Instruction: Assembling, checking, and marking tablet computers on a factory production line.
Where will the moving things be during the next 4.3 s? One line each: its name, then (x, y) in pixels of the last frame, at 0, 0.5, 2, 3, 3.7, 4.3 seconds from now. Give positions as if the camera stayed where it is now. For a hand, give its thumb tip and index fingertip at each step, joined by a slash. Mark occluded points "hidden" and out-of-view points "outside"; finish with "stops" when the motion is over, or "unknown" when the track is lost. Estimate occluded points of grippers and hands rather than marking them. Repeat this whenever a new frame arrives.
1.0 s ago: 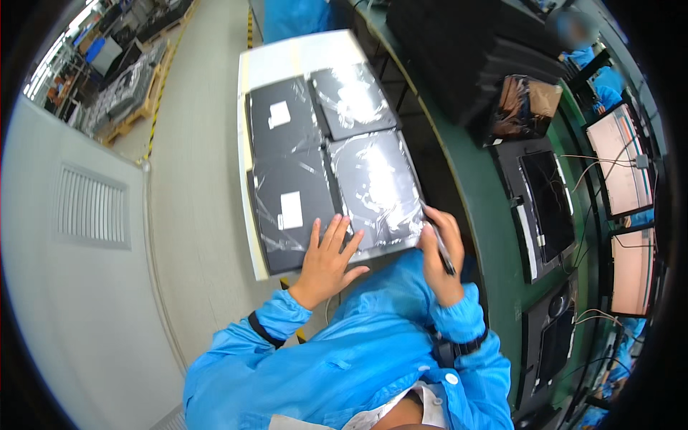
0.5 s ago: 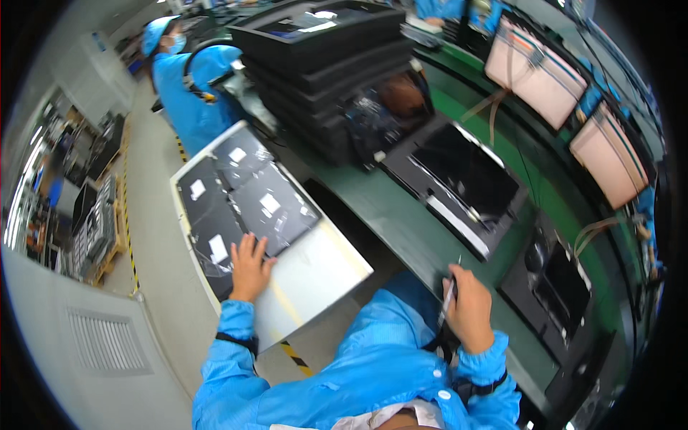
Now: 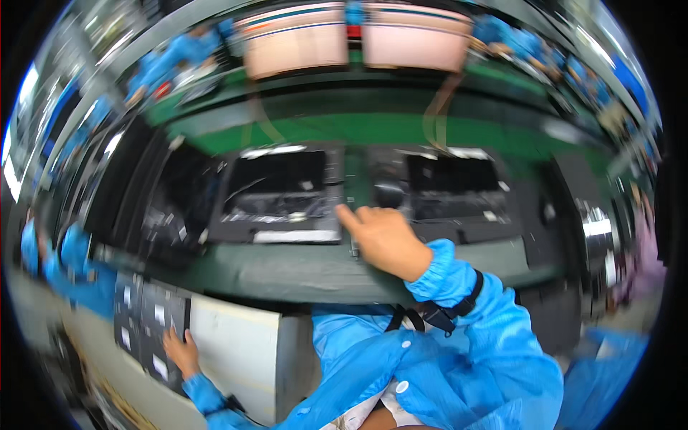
black foam sheet: (550, 317) (557, 307) (234, 377) (216, 357) stops
black tablet in plastic film: (277, 185) (277, 185) (277, 185) (277, 185) (265, 189) (216, 190)
black plug-in cable: hidden hidden (339, 167) (339, 167) (329, 143) hidden
left hand: (186, 335)/(169, 329) (339, 279)/(355, 290) (268, 401)/(264, 394) (310, 233)/(288, 197) (275, 222)/(260, 210) (234, 230)/(248, 220)
right hand: (363, 237)/(345, 209) (548, 324)/(562, 330) (336, 335)/(321, 324) (396, 298)/(401, 292) (322, 187)/(324, 180) (310, 235)/(333, 161)

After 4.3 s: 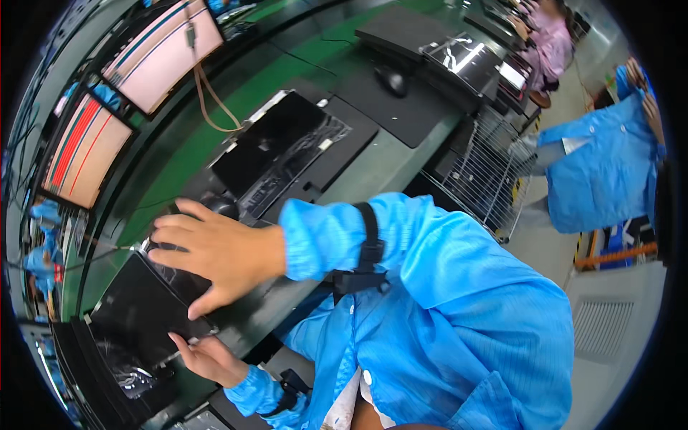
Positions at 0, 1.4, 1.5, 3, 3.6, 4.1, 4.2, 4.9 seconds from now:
black tablet in plastic film: (140, 314) (125, 349) stops
black tablet in plastic film: (464, 60) (476, 59) (472, 52) (201, 366) (198, 360) (195, 352) (191, 346) (156, 286)
black plug-in cable: hidden (204, 246) (204, 246) (181, 226) (183, 269) (186, 254) (173, 248) (187, 235)
left hand: (170, 337)/(172, 319) (354, 265)/(354, 249) (350, 264)/(353, 249) (231, 382)/(216, 371) (229, 377)/(214, 367) (224, 370)/(214, 355) (212, 357)/(206, 341) (175, 317)/(162, 321)
right hand: (195, 312)/(150, 253) (470, 77)/(467, 63) (474, 75)/(471, 61) (219, 273)/(209, 268) (217, 325)/(203, 320) (220, 314)/(209, 310) (215, 301)/(204, 295) (204, 280)/(191, 273)

